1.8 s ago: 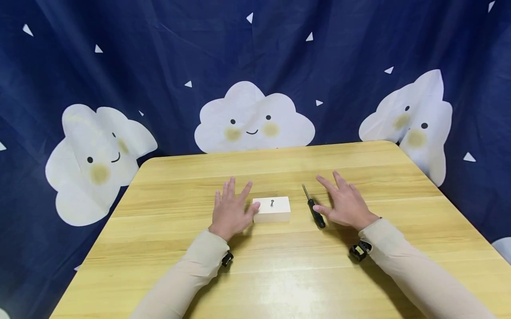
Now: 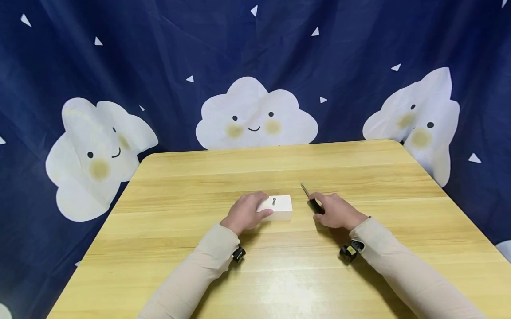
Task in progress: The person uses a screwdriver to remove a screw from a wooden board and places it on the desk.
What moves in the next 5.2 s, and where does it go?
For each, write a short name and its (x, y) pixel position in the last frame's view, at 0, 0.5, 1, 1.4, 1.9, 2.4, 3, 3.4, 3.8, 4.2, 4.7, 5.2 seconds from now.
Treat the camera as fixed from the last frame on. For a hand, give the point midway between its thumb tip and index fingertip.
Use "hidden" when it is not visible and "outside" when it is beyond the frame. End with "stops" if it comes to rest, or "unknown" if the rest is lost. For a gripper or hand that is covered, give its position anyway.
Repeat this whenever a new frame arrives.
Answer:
black-handled screwdriver: (314, 204) (314, 199) (314, 186) (316, 185) (314, 178) (307, 176) (300, 175) (296, 177) (292, 175) (285, 175) stops
right hand: (310, 208) (308, 208) (310, 188) (318, 175) (322, 165) (316, 162) (309, 161) (303, 163) (298, 161) (287, 162) (284, 160) (282, 160)

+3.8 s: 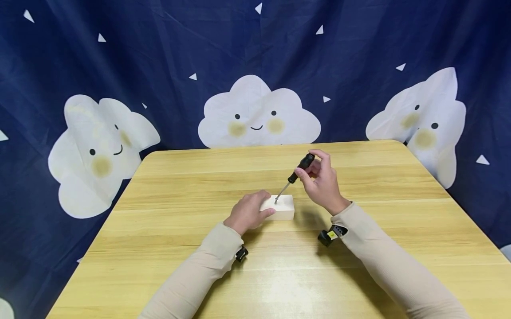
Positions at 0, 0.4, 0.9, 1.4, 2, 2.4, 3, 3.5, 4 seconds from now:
black-handled screwdriver: (295, 175) (289, 174) (287, 175) (287, 175) (286, 175) (284, 175) stops
right hand: (302, 161) (290, 161) (288, 159) (285, 159) (284, 159) (282, 156) (277, 159) (281, 159) (276, 163)

